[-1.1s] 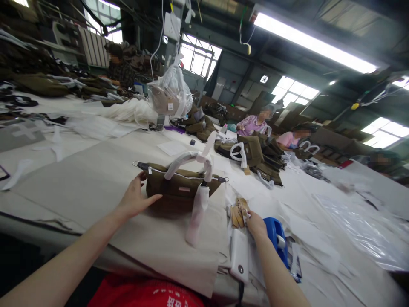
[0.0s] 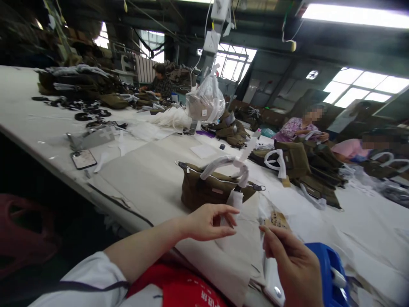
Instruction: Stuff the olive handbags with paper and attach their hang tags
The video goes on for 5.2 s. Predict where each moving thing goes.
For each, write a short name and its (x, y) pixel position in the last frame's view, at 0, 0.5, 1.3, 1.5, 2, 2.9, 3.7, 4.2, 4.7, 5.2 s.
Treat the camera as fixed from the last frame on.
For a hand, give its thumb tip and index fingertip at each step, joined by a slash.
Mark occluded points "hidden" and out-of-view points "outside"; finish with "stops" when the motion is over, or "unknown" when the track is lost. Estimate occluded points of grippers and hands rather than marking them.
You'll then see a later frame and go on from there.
brown hang tag with barcode: (277, 222) (196, 232) (185, 235) (185, 235) (185, 219) (185, 194) (192, 199) stops
left hand: (237, 235)/(239, 214) (207, 212)/(201, 214) (190, 221)/(193, 218) (193, 214)/(194, 217) (192, 171)/(196, 175) (186, 167)/(192, 174) (187, 169)/(193, 173) stops
right hand: (265, 233)/(261, 229) (253, 224)/(253, 220) (235, 214)/(233, 210) (230, 212)/(227, 210) (206, 176)/(208, 175) (193, 178)/(197, 184) (192, 179)/(195, 191) (193, 179)/(197, 193) (193, 179)/(193, 187) unknown

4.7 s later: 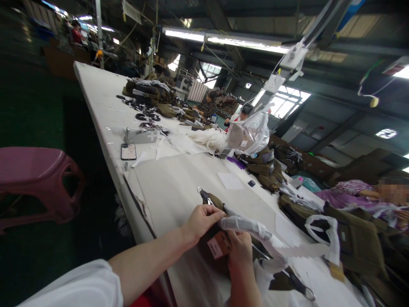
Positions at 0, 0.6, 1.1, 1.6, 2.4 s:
olive handbag with wrapped handles: (249, 254) (249, 255) (249, 255) (249, 254) (234, 246)
brown hang tag with barcode: (219, 245) (217, 246) (217, 244) (217, 247) (208, 244)
left hand: (227, 212)/(225, 218) (225, 211)/(223, 216) (225, 213)/(222, 217) (213, 205)/(217, 212) (189, 208)/(188, 213)

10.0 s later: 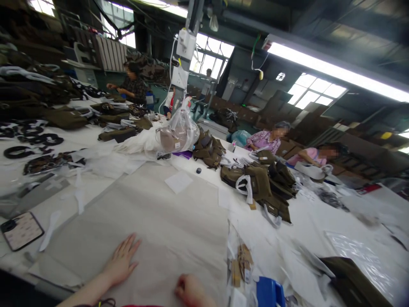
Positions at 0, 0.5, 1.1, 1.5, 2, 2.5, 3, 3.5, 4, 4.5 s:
olive handbag with wrapped handles and tag: (258, 184) (258, 184) (258, 182) (267, 188) (284, 199) (308, 214) hidden hidden hidden hidden
olive handbag with wrapped handles: (230, 176) (230, 176) (230, 176) (230, 176) (230, 176) (230, 176) (237, 177) (236, 173) (182, 203) (182, 203)
left hand: (133, 261)/(139, 241) (150, 212)/(142, 206) (150, 211)/(142, 206) unknown
right hand: (181, 290)/(177, 290) (228, 238)/(226, 240) (236, 190)/(239, 190) unknown

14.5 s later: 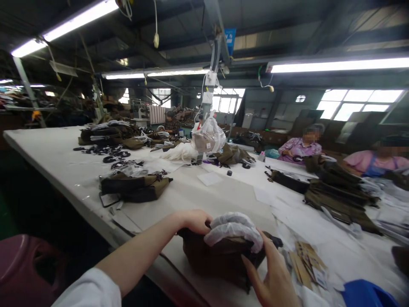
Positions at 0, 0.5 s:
left hand: (213, 238)/(214, 235) (219, 253)/(215, 247)
right hand: (249, 256)/(257, 232) (251, 269)/(251, 273)

